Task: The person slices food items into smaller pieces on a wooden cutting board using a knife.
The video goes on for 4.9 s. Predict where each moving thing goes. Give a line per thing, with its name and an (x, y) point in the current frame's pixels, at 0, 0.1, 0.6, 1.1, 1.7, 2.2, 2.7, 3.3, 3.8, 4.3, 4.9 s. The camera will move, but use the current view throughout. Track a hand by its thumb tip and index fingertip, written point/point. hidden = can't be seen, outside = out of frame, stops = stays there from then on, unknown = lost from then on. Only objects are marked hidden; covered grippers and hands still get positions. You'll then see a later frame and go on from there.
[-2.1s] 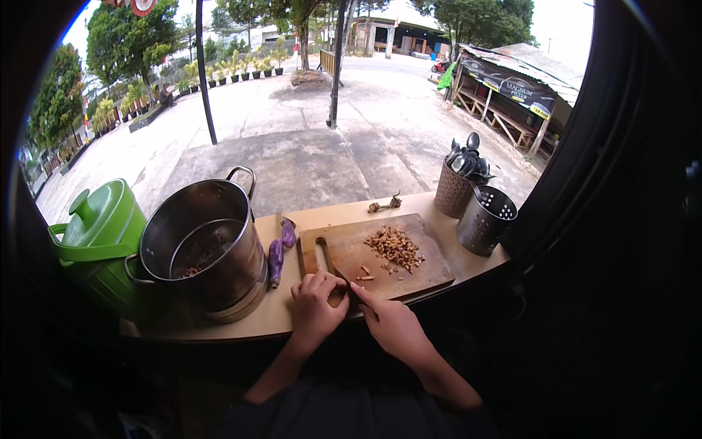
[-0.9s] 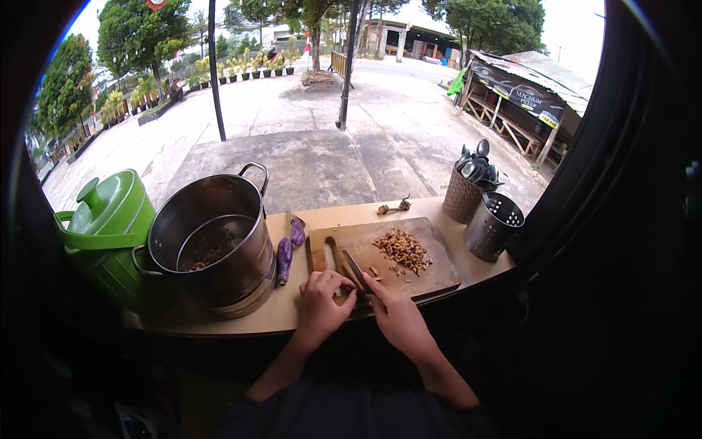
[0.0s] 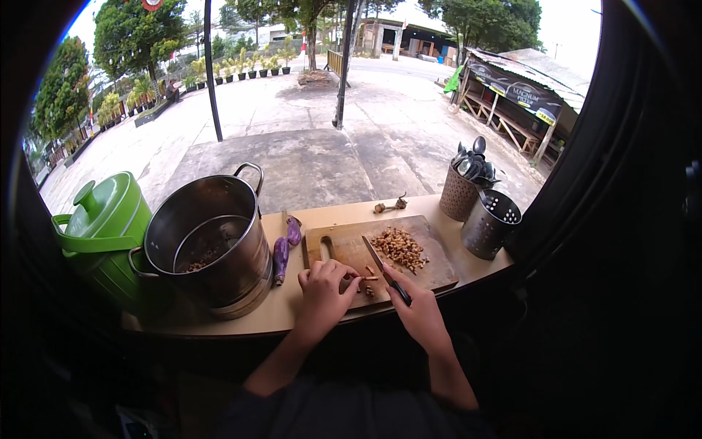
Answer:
black-handled knife: (385, 271) (389, 273) (401, 287) (386, 293) (398, 287) (396, 288) (393, 288) (397, 294) (399, 295) (387, 300) (381, 294)
bunch of brown food strips: (366, 279) (369, 277) (364, 264) (351, 260) (361, 279) (361, 279) (359, 277) (357, 279) (363, 282) stops
left hand: (360, 283)/(353, 277) (366, 278)/(359, 271) (368, 267)/(364, 262) (358, 264)/(353, 259) (369, 283)/(365, 274) (369, 283)/(363, 273) (365, 283)/(362, 267) (361, 279)/(357, 268) (364, 285)/(365, 279) stops
right hand: (388, 291)/(388, 268) (392, 292)/(393, 269) (406, 308)/(405, 283) (398, 311)/(390, 289) (403, 305)/(399, 282) (401, 304)/(399, 281) (398, 304)/(396, 282) (402, 314)/(400, 290) (403, 314)/(402, 291) (390, 317)/(390, 295) (385, 312)/(382, 291)

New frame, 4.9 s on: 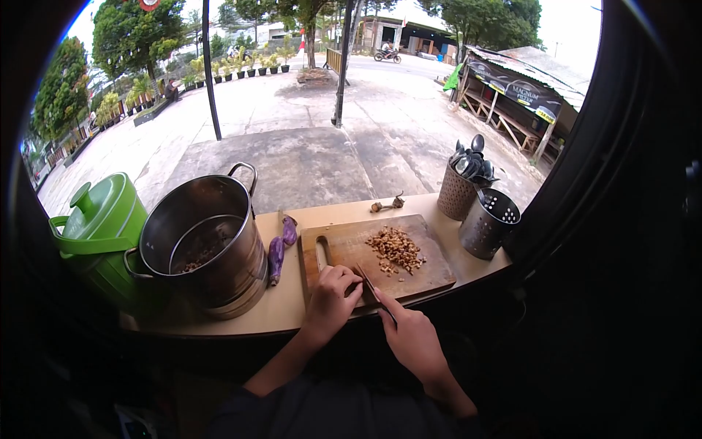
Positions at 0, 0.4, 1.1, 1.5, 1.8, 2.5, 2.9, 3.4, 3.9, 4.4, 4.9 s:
black-handled knife: (376, 295) (374, 287) (372, 286) (370, 278) (371, 286) (369, 281) (366, 286) (367, 282) (359, 278) (364, 284) (363, 284)
right hand: (381, 313)/(377, 292) (380, 302)/(377, 280) (377, 304)/(374, 282) (375, 295)/(372, 273) (375, 303)/(372, 281) (373, 297)/(370, 274) (373, 306)/(370, 284) (373, 299)/(370, 278) (366, 297)/(361, 275) stops

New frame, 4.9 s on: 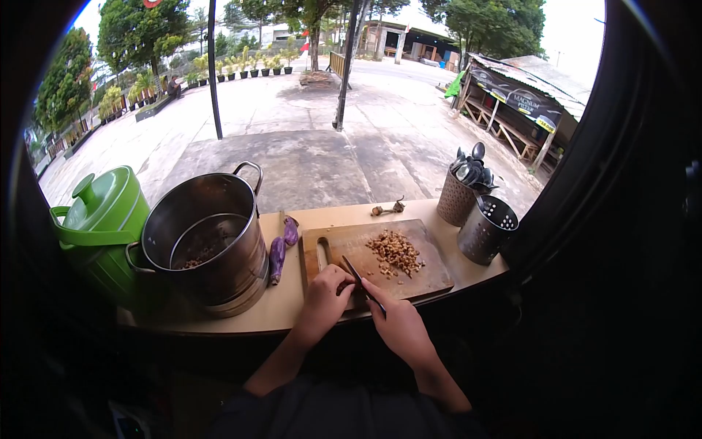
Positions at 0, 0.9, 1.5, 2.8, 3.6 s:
black-handled knife: (363, 285) (382, 285) (403, 290) (452, 258) (470, 274)
bunch of brown food strips: (350, 285) (365, 272) (375, 260) hidden hidden
left hand: (352, 286)/(351, 281) (362, 283)/(364, 267) (373, 282)/(375, 257) (323, 295)/(316, 274) (323, 321)/(311, 308)
right hand: (368, 303)/(364, 280) (387, 301)/(400, 279) (411, 308)/(423, 293) (446, 277)/(453, 283) (461, 291)/(466, 292)

